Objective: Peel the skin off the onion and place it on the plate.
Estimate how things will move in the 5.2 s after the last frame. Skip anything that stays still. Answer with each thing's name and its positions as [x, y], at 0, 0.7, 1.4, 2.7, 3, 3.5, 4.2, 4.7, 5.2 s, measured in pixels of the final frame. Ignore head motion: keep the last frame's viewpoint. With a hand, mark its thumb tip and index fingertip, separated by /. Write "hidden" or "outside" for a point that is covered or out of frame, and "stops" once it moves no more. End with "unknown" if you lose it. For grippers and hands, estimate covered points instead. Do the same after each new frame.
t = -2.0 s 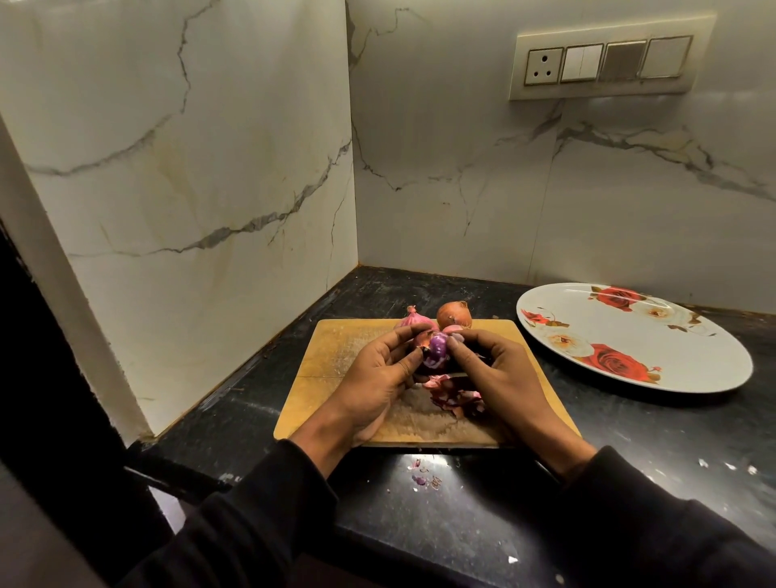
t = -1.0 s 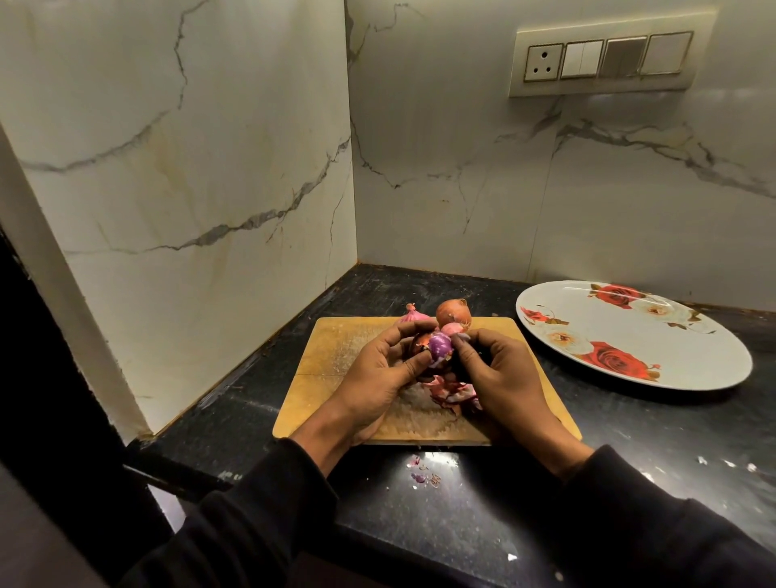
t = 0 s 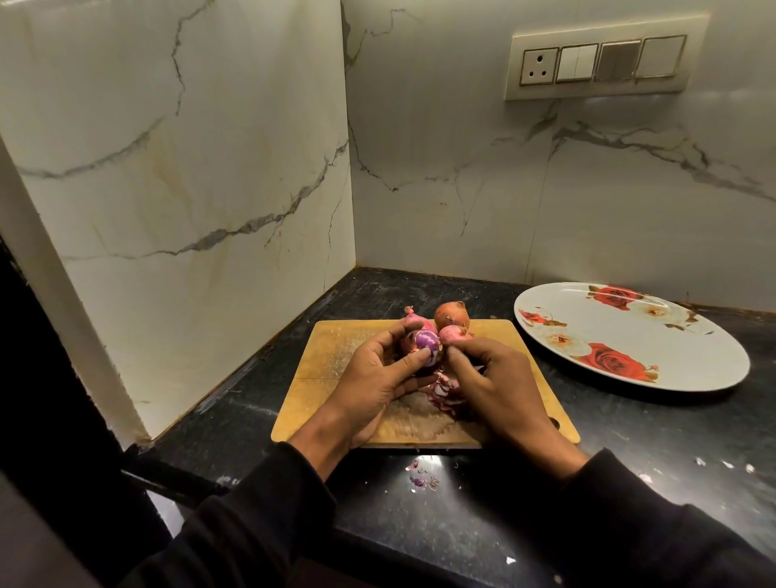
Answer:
left hand: [426, 355]/[424, 326] [434, 377]/[422, 335] [435, 377]/[422, 337] [438, 376]/[433, 337] [436, 370]/[439, 334] [428, 360]/[434, 331] [430, 357]/[436, 328] [421, 349]/[421, 319] [424, 349]/[418, 330]

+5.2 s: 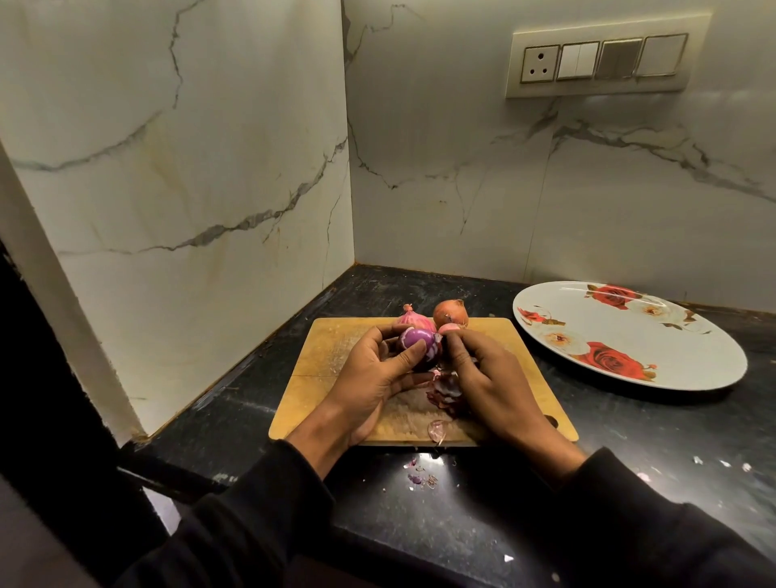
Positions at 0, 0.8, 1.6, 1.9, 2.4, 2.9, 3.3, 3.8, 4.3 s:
left hand: [423, 347]/[417, 327] [431, 367]/[415, 333] [431, 368]/[422, 335] [432, 367]/[425, 333] [424, 355]/[426, 326] [424, 352]/[420, 328] [425, 353]/[419, 333] [436, 363]/[426, 334] [429, 362]/[426, 336]
right hand: [442, 340]/[431, 338] [440, 349]/[427, 349] [443, 343]/[434, 344] [446, 343]/[436, 341] [461, 337]/[450, 344] [451, 345]/[441, 343] [439, 347]/[435, 325] [446, 349]/[437, 349] [437, 346]/[430, 333]

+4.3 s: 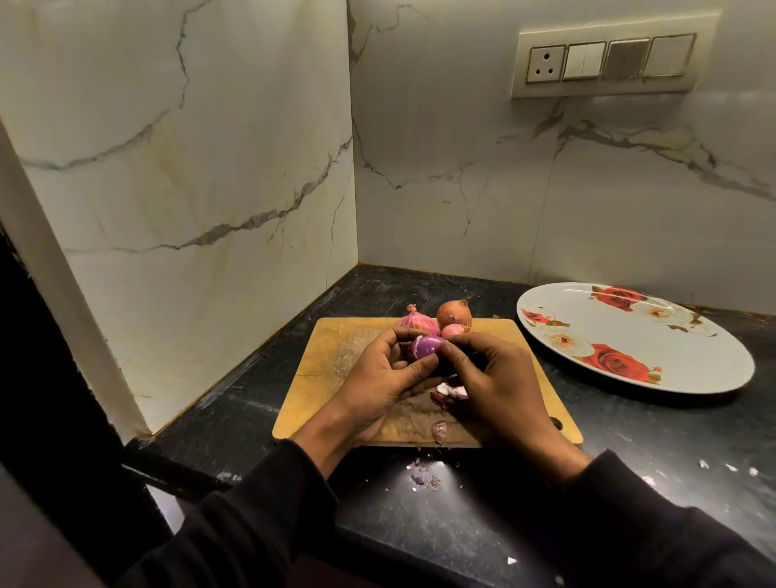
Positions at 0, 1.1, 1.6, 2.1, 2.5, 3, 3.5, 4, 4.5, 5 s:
left hand: [433, 362]/[429, 336] [427, 348]/[436, 325] [428, 350]/[424, 331] [436, 361]/[422, 341] [432, 356]/[421, 336] [434, 357]/[425, 341] [429, 351]/[432, 332] [427, 347]/[438, 327] [419, 340]/[426, 327] [430, 351]/[421, 334]
right hand: [441, 346]/[434, 334] [463, 340]/[455, 327] [450, 338]/[439, 328] [445, 349]/[439, 355] [442, 346]/[435, 334] [450, 349]/[447, 350] [446, 341]/[437, 335] [457, 338]/[451, 338] [459, 339]/[448, 343] [444, 349]/[442, 321]

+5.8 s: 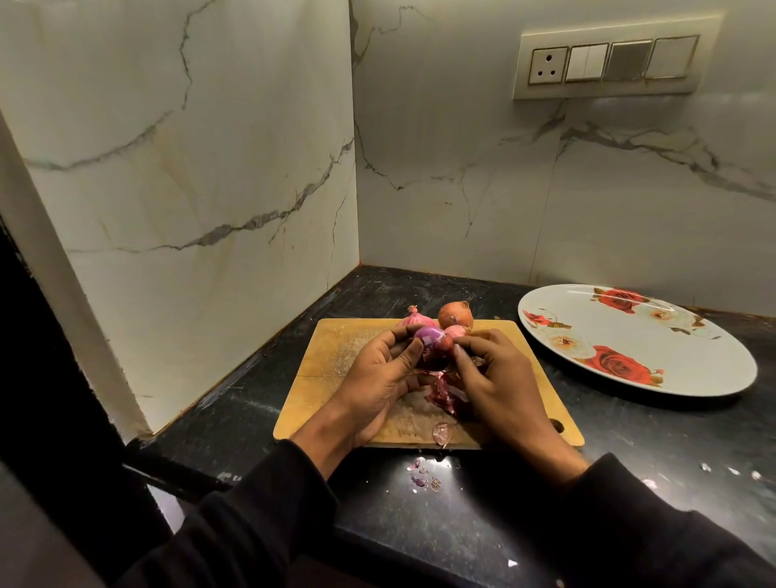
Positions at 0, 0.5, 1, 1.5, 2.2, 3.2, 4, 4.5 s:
left hand: [422, 342]/[432, 327] [433, 358]/[427, 337] [435, 366]/[423, 338] [436, 367]/[423, 340] [441, 376]/[427, 343] [431, 356]/[433, 336] [431, 355]/[436, 329] [426, 342]/[422, 334]

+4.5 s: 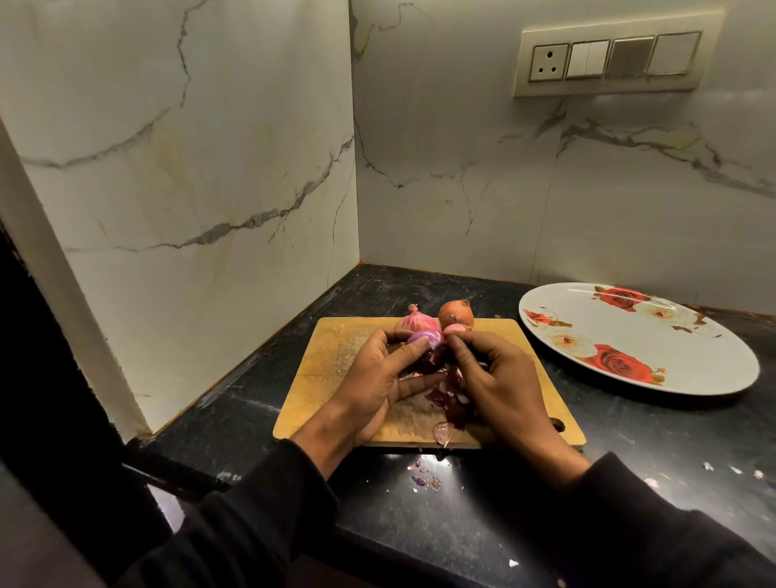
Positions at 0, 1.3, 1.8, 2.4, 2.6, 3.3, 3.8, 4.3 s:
left hand: [426, 341]/[422, 333] [437, 365]/[441, 332] [435, 362]/[436, 330] [439, 367]/[441, 335] [437, 363]/[443, 334] [428, 350]/[438, 332] [430, 352]/[440, 332] [421, 341]/[438, 331]
right hand: [449, 343]/[443, 324] [455, 345]/[450, 326] [447, 344]/[442, 329] [451, 353]/[446, 348] [452, 351]/[450, 351] [449, 345]/[442, 349] [453, 361]/[452, 361] [448, 345]/[446, 335]

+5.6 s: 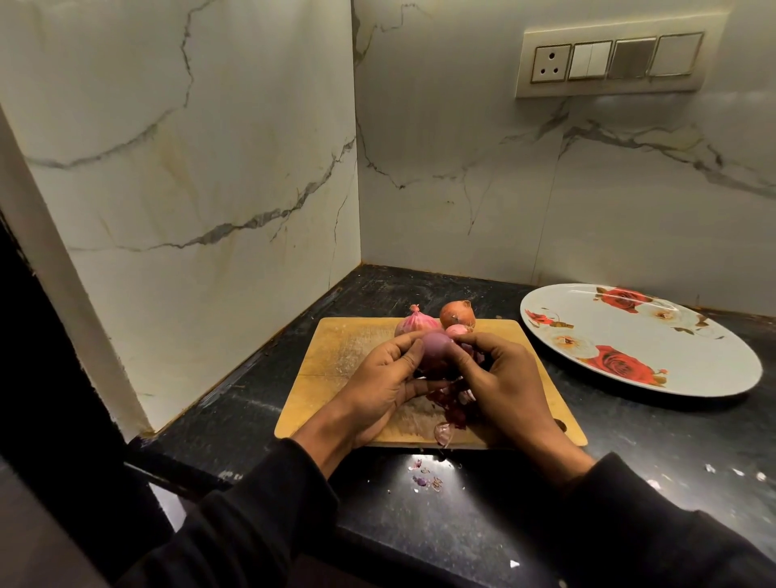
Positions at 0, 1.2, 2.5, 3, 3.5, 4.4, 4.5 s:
left hand: [425, 344]/[445, 336] [421, 340]/[431, 326] [434, 353]/[427, 336] [431, 352]/[432, 331] [431, 352]/[438, 332] stops
right hand: [444, 346]/[442, 330] [468, 346]/[455, 342] [454, 352]/[452, 346] [445, 349]/[445, 334] [462, 337]/[459, 341] [459, 344]/[455, 328] [459, 344]/[454, 329]

